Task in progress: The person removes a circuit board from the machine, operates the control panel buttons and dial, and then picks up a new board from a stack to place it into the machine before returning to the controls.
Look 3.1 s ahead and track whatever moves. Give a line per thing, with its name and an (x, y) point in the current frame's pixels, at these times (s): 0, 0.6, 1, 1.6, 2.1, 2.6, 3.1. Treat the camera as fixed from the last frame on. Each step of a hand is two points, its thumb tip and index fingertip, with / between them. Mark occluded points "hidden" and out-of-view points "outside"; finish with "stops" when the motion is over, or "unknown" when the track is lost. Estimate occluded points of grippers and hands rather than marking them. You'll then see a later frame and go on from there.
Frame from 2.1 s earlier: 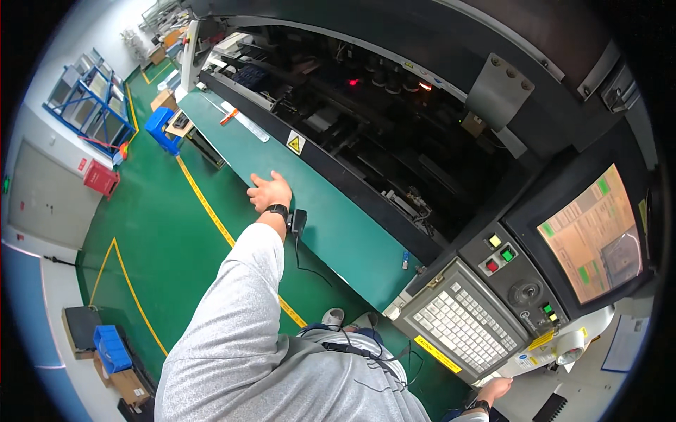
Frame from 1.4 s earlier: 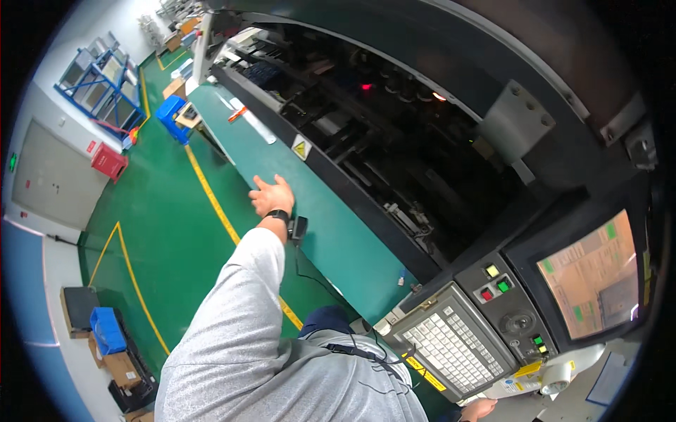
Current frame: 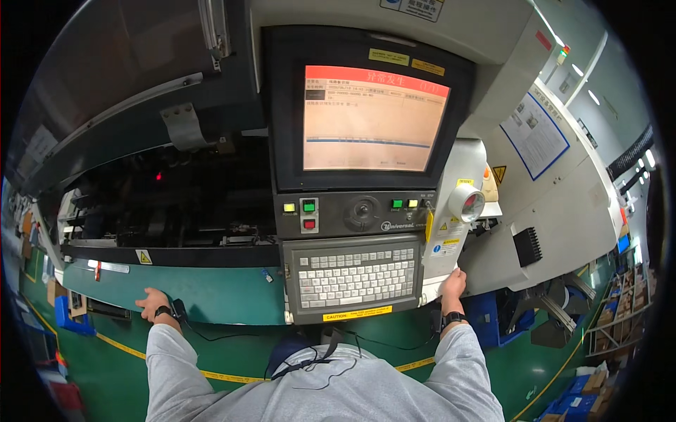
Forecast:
right hand: (458, 267)/(458, 270) (401, 196)/(419, 169) (411, 191)/(426, 169) (362, 215)/(367, 204) stops

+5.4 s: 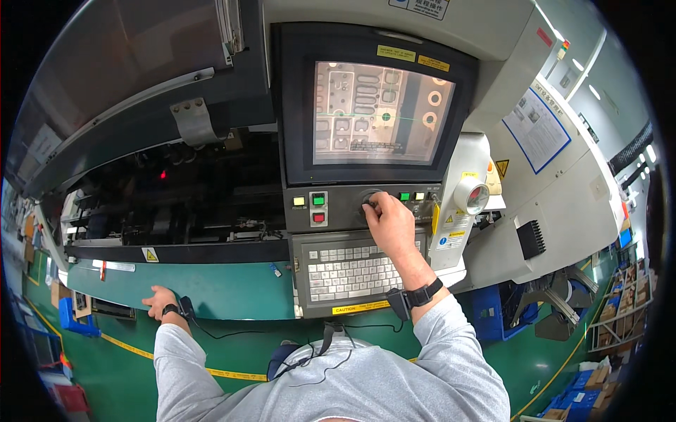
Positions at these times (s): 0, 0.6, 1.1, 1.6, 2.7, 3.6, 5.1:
left hand: (153, 287)/(143, 302) (152, 287)/(143, 302) (152, 287)/(143, 302) (152, 287)/(143, 303) (158, 287)/(148, 303) (85, 294)/(82, 293) (85, 271)/(80, 267)
right hand: (370, 206)/(375, 201) (370, 205)/(375, 200) (371, 207)/(376, 199) (373, 236)/(380, 219) (321, 226)/(327, 199) (129, 322)/(125, 316) (108, 330)/(107, 329)

